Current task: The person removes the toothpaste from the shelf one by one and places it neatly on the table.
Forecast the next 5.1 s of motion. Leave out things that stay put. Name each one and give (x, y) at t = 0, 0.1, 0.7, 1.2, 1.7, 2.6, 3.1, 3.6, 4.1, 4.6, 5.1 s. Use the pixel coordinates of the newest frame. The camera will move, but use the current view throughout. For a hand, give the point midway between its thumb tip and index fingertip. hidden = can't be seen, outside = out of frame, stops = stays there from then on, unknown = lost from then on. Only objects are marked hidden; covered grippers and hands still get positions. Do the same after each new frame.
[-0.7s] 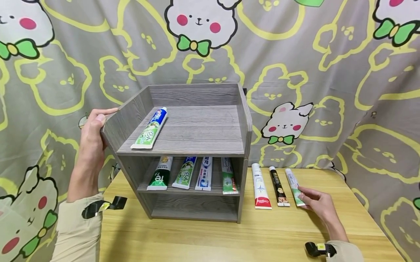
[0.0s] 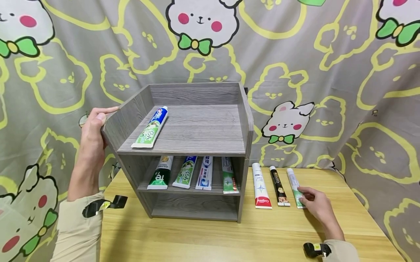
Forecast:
blue and green Crest toothpaste tube: (151, 127) (151, 127) (151, 127) (151, 127) (151, 127) (151, 127) (151, 127) (151, 129) (151, 128) (152, 129) (162, 130)
right hand: (302, 195) (302, 195) (300, 186) (294, 176) (272, 187) (186, 158) (156, 131) (148, 118) (144, 123) (148, 121) (151, 123)

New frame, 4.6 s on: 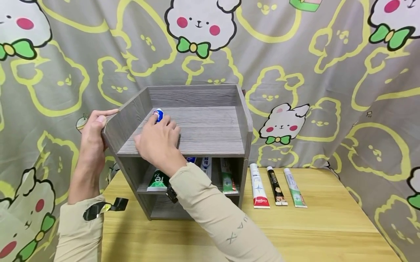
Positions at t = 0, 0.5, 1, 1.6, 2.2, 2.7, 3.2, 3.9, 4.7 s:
blue and green Crest toothpaste tube: (152, 131) (161, 132) (169, 129) (167, 131) (174, 141) (187, 152) (206, 161) (233, 170) (274, 156)
right hand: (148, 123) (151, 125) (156, 125) (161, 134) (173, 146) (187, 161) (206, 173) (237, 187) (278, 174)

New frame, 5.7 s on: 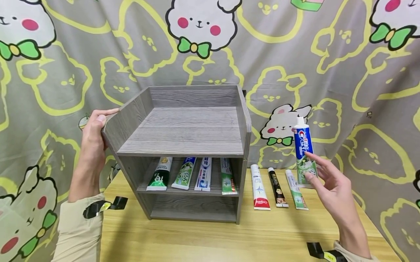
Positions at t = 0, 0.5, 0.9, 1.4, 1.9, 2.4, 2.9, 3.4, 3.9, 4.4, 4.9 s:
blue and green Crest toothpaste tube: (305, 154) (307, 159) (307, 164) (309, 173) (309, 180) (312, 186) (310, 188) (309, 188) (312, 189) stops
right hand: (309, 165) (313, 167) (312, 171) (314, 179) (315, 185) (316, 190) (316, 192) (322, 195) (322, 196) (324, 192) (315, 182)

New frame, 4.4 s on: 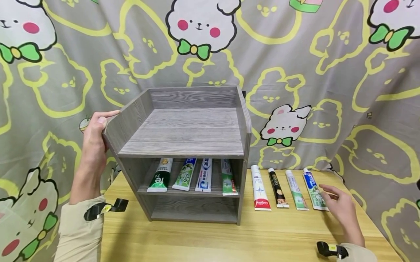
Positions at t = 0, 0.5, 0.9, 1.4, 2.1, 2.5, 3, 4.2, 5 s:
white and green toothpaste tube: (228, 177) (228, 177) (228, 177) (228, 177) (228, 177) (228, 177) (228, 177) (221, 168) (217, 174)
right hand: (325, 192) (315, 182) (310, 178) (294, 181) (263, 194) (234, 197) (211, 183) (219, 175) (210, 173)

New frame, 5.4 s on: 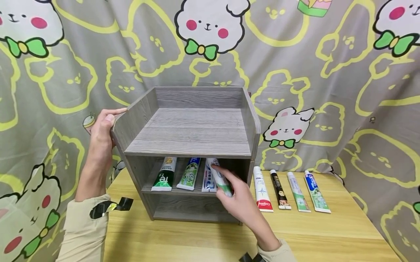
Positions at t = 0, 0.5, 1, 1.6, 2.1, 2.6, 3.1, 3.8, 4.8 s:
white and green toothpaste tube: (222, 183) (222, 193) (223, 207) (233, 225) (240, 237) (252, 245) (260, 245) (267, 240) (270, 240)
right hand: (216, 179) (218, 186) (219, 203) (229, 219) (237, 236) (248, 248) (257, 247) (262, 238) (265, 240)

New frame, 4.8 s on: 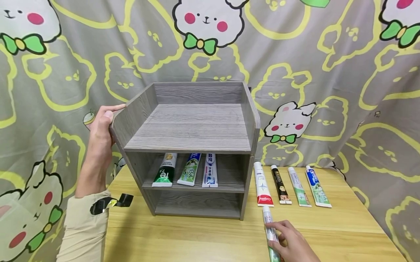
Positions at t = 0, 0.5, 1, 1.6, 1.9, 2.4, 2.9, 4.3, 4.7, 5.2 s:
white and green toothpaste tube: (271, 234) (270, 226) stops
white toothpaste tube with blue lettering: (210, 170) (210, 170) (210, 170) (210, 170) (210, 170) (210, 170) (209, 169) (211, 168) (214, 176) (219, 185)
right hand: (266, 236) (260, 227) (240, 218) (224, 197) (216, 188) (208, 174) (205, 166) (207, 163) (208, 168) (216, 181)

